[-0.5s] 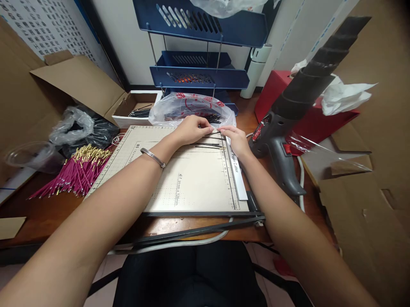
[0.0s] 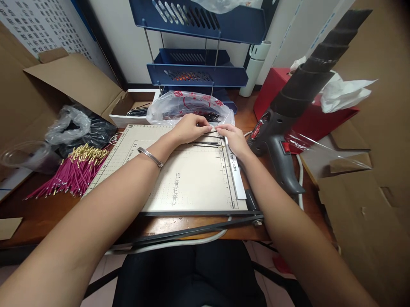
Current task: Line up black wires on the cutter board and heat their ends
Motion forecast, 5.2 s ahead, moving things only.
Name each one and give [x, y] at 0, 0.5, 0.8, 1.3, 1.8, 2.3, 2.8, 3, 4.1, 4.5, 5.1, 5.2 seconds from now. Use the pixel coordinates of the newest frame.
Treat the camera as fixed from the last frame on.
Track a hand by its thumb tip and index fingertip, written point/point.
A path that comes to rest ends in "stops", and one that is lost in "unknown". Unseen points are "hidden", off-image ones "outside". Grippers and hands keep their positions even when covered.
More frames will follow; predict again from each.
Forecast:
thin black wire: [214, 128] [216, 132] [215, 132] [215, 133] stops
left hand: [212, 128]/[209, 132] [212, 131]/[210, 132] [211, 132]/[210, 133] [209, 134]/[210, 135] [210, 135]/[211, 136] [211, 135]/[211, 135] [208, 139]/[209, 137] [208, 138]/[209, 136] [211, 135]/[211, 135] [211, 134]/[212, 135] [213, 133]/[211, 135] [214, 132]/[211, 135]
right hand: [216, 129]/[214, 130] [219, 132]/[216, 124] [220, 131]/[220, 122] stops

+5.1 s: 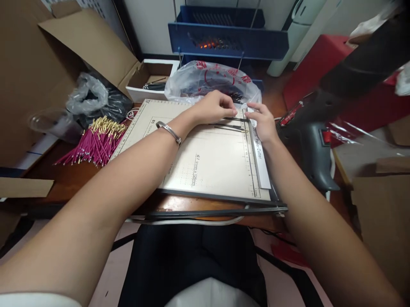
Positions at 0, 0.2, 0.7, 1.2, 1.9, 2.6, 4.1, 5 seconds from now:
thin black wire: [238, 119] [241, 116] [244, 110] [242, 110] [245, 109] [242, 112] [243, 114] [250, 115]
thin black wire: [230, 125] [230, 125] [230, 125] [230, 125] [230, 125] [235, 122] [243, 125] [247, 117]
left hand: [236, 114]/[233, 116] [237, 113]/[233, 117] [236, 112]/[233, 116] [232, 106]/[232, 109] [223, 115]/[224, 113] [227, 120]/[224, 123] [232, 125]/[228, 127] [236, 115]/[233, 116]

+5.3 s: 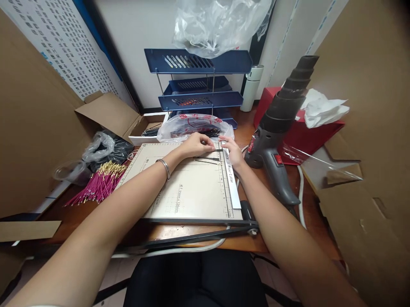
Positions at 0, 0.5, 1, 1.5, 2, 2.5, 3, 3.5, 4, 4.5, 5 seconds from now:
thin black wire: [217, 150] [211, 149] [211, 149] [193, 152] [193, 152] [193, 152] [193, 152] [193, 152] [193, 152] [203, 152] [204, 151]
thin black wire: [217, 151] [211, 151] [193, 154] stops
thin black wire: [208, 158] [208, 158] [211, 158] [206, 156] [209, 156] [208, 149] [211, 145] [208, 149] [205, 149] [208, 161] [202, 161]
left hand: [215, 149]/[213, 150] [214, 148]/[213, 149] [213, 158]/[211, 157] [209, 142]/[207, 149] [211, 150]/[210, 150] [210, 141]/[209, 147] [211, 144]/[204, 150] [209, 144]/[202, 149] [202, 126]/[203, 143] [203, 126]/[202, 143] [205, 130]/[202, 144]
right hand: [222, 146]/[219, 138] [221, 142]/[221, 137] [221, 143]/[220, 137] [216, 158]/[217, 159] [217, 156]/[219, 159] [216, 151]/[217, 153] [215, 146]/[217, 149] [213, 148]/[215, 151] [212, 152]/[213, 154] [216, 153]/[215, 153] [211, 159]/[212, 160]

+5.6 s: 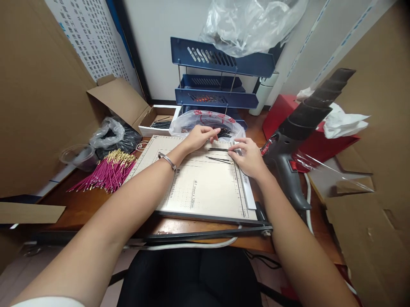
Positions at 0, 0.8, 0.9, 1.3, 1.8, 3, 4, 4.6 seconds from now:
thin black wire: [218, 149] [223, 141] [225, 139] [224, 141] [225, 140] [221, 141] [218, 145] [218, 147]
left hand: [222, 128]/[216, 140] [222, 133]/[219, 135] [223, 136]/[221, 138] [225, 136]/[219, 141] [224, 140]/[220, 141] [222, 134]/[218, 139] [220, 123]/[216, 135] [219, 126]/[217, 137]

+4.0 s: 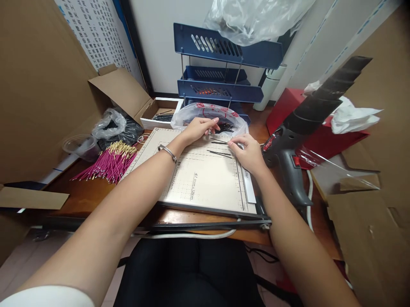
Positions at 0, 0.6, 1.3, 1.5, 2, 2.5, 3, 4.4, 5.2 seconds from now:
thin black wire: [220, 141] [220, 143] [220, 146] [220, 145] [220, 145] [221, 141] [226, 141] [229, 138] [228, 137]
left hand: [222, 118]/[219, 131] [222, 121]/[219, 132] [222, 121]/[219, 132] [222, 121]/[219, 132] [221, 122]/[219, 132] [224, 122]/[219, 132] [227, 141]/[224, 143] [226, 139]/[224, 137] [226, 138]/[221, 140]
right hand: [229, 142]/[227, 145] [229, 144]/[228, 143] [228, 146]/[228, 147] [228, 146]/[228, 148] [229, 144]/[228, 147] [229, 143]/[228, 146] [233, 139]/[231, 142] [234, 134]/[233, 145] [235, 133]/[235, 148]

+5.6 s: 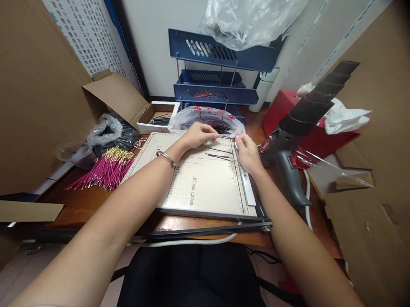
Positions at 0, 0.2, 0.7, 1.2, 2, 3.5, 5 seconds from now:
right hand: [236, 134]/[232, 140] [233, 135]/[232, 139] [232, 136]/[229, 143] [239, 132]/[239, 133] [232, 137]/[230, 135] stops

